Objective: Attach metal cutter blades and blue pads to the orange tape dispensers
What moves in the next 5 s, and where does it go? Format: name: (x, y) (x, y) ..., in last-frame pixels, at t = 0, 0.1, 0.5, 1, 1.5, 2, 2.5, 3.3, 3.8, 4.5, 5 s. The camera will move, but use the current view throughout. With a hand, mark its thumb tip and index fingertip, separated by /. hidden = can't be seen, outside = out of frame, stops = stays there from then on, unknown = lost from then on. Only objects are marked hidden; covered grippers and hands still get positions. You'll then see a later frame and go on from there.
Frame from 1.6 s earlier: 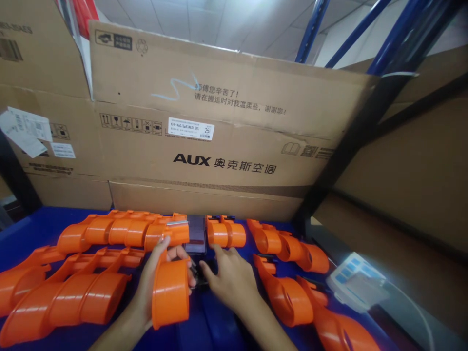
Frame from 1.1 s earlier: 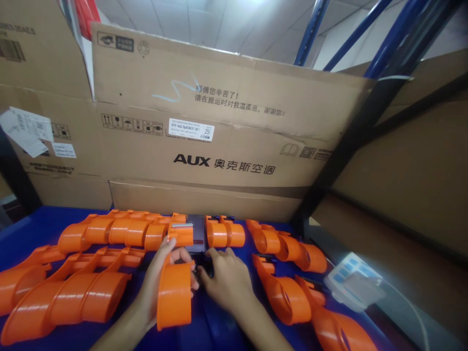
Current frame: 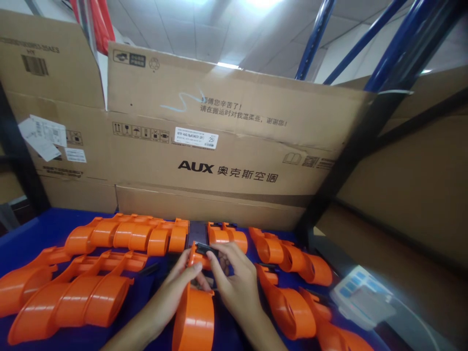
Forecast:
orange tape dispenser: (195, 306) (195, 306) (187, 307) (181, 303) (184, 302) (186, 314) (189, 314) (190, 311) (191, 311) (187, 321) (188, 322)
dark glossy cutter plate: (205, 250) (205, 250) (196, 246) (193, 244) (190, 243) (195, 250) (195, 252) (196, 253) (196, 253) (200, 263) hidden
small blue pad: hidden hidden hidden hidden (223, 264) (212, 263) (209, 265) (207, 268) (207, 268) (212, 273) (202, 263)
left hand: (201, 259)/(203, 252) (201, 259)/(202, 253) (197, 263)/(203, 271) (193, 257)/(194, 270) (194, 255)/(192, 255) (199, 258)/(199, 253) (202, 259)/(200, 251) (202, 261)/(199, 254) (203, 260)/(200, 254) (205, 269)/(203, 246) (205, 265)/(210, 255)
right hand: (212, 252)/(210, 248) (212, 253)/(209, 249) (225, 245)/(219, 242) (228, 276)/(233, 271) (218, 262)/(219, 264) (213, 260)/(218, 267) (212, 263)/(219, 277) (212, 269)/(216, 279) (210, 269)/(214, 279) (220, 258)/(210, 240) (207, 261)/(211, 257)

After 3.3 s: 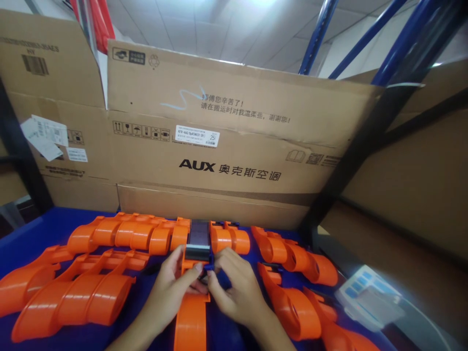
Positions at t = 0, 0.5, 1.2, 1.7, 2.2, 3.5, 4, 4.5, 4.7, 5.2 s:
orange tape dispenser: (192, 311) (192, 311) (188, 321) (189, 322) hidden (198, 306) (212, 285) (215, 277) stops
dark glossy cutter plate: (197, 253) (197, 253) (202, 262) hidden hidden hidden hidden hidden hidden hidden
small blue pad: (208, 268) (208, 267) (213, 272) (203, 263) hidden (183, 252) (187, 256) (191, 259) (192, 259) (188, 264)
blue plastic pad: hidden hidden hidden hidden hidden (212, 250) (222, 252) (219, 253) (220, 253) (214, 256)
left hand: (204, 260)/(200, 253) (204, 260)/(202, 254) (206, 269)/(205, 245) (207, 265)/(212, 255) unknown
right hand: (214, 269)/(218, 279) (212, 268)/(216, 279) (222, 258)/(212, 239) (209, 261)/(213, 256) (223, 251)/(223, 261) (227, 246)/(218, 238) (221, 255)/(216, 237) (218, 260)/(215, 239) (218, 259)/(214, 239) (215, 267)/(213, 241)

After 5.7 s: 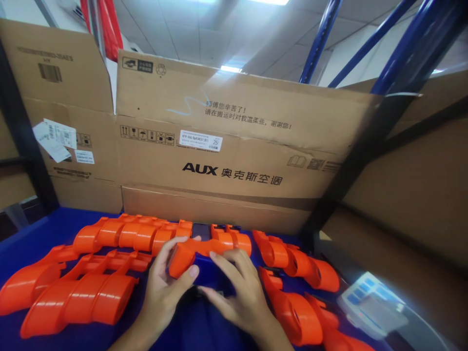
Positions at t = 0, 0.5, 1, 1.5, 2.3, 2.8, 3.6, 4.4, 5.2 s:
orange tape dispenser: (200, 253) (198, 255) (196, 256) (220, 304) (224, 245) (272, 233) (264, 247) (261, 250) (261, 250)
orange tape dispenser: (272, 251) (272, 251) (272, 251) (272, 251) (272, 251) (272, 251) hidden (281, 253) (286, 237)
blue plastic pad: (210, 273) (208, 276) (207, 276) (221, 278) (197, 214) hidden hidden hidden hidden
left hand: (195, 264)/(183, 237) (194, 268)/(179, 244) (192, 268)/(178, 243) (199, 292)/(200, 254) (180, 244)/(187, 244) (181, 247)/(185, 254) (185, 250)/(182, 256) (187, 250)/(184, 258) (190, 252)/(191, 258)
right hand: (206, 285)/(211, 251) (206, 285)/(212, 257) (206, 285)/(212, 255) (235, 271)/(215, 256) (237, 250)/(238, 236) (272, 227)/(283, 239) (262, 244)/(267, 234) (274, 252)/(277, 248) (283, 232)/(293, 235)

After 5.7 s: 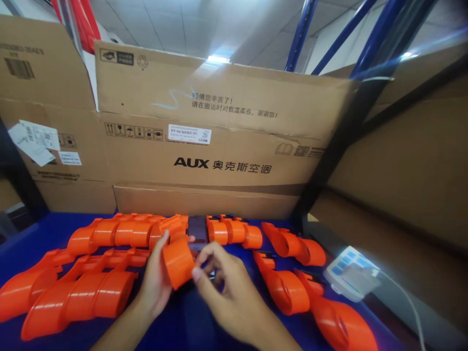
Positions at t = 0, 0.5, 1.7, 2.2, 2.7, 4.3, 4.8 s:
orange tape dispenser: (178, 256) (166, 263) (184, 284) (185, 283) (185, 282) (174, 276) (174, 276)
metal cutter blade: hidden (194, 260) (215, 231) (213, 233) (215, 233) (184, 225) (185, 226)
left hand: (171, 233)/(184, 232) (162, 231)/(177, 236) (190, 240)/(191, 248) unknown
right hand: (197, 266)/(198, 264) (198, 260)/(202, 262) (221, 230)/(222, 233) (219, 232)/(219, 236) (220, 231)/(219, 236) (213, 249)/(209, 253) (211, 288)/(206, 283)

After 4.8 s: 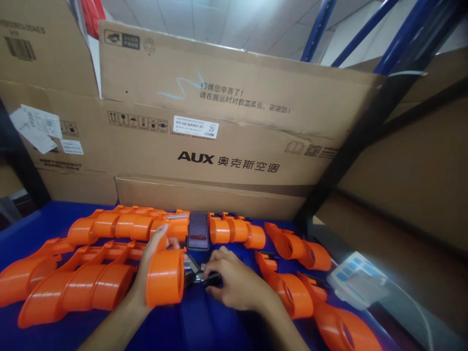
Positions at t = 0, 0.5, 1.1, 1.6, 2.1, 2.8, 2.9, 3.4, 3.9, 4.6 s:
orange tape dispenser: (174, 274) (175, 275) (196, 298) (198, 302) (189, 294) stops
dark glossy cutter plate: (212, 280) (220, 252) (206, 240) (206, 242) (196, 236) stops
small blue pad: hidden hidden hidden hidden hidden hidden (213, 257) (213, 259) (217, 236) (210, 253)
right hand: (211, 286)/(206, 281) (214, 252)/(210, 249) (214, 247)/(208, 233) (212, 251)/(205, 239) (221, 248)/(223, 253) (214, 257)/(220, 257) (214, 257)/(219, 257) (215, 261)/(214, 255) (221, 236)/(219, 232) (212, 252)/(214, 262)

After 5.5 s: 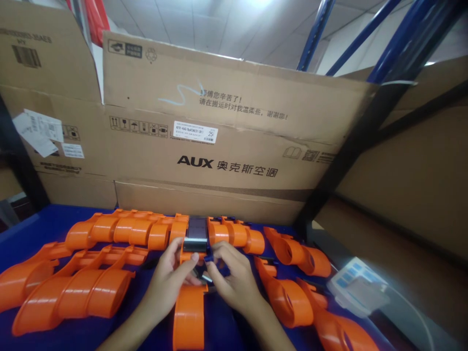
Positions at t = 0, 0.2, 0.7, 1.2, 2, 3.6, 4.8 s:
orange tape dispenser: (189, 305) (190, 305) (192, 305) (193, 306) (189, 316) (186, 300) (216, 276)
small blue pad: (209, 258) (209, 259) (207, 259) (205, 258) (202, 256) (180, 239) (189, 248)
blue plastic pad: hidden hidden hidden hidden hidden (238, 254) (217, 246)
left hand: (199, 252)/(195, 243) (199, 250)/(194, 241) (200, 253)/(196, 244) (200, 252)/(199, 240) (205, 261)/(208, 249) (181, 236)/(197, 240) (194, 248)/(191, 236)
right hand: (212, 258)/(216, 269) (212, 258)/(215, 268) (209, 259)/(215, 269) (220, 250)/(219, 247) (206, 256)/(215, 258) (224, 249)/(230, 259) (221, 251)/(216, 238)

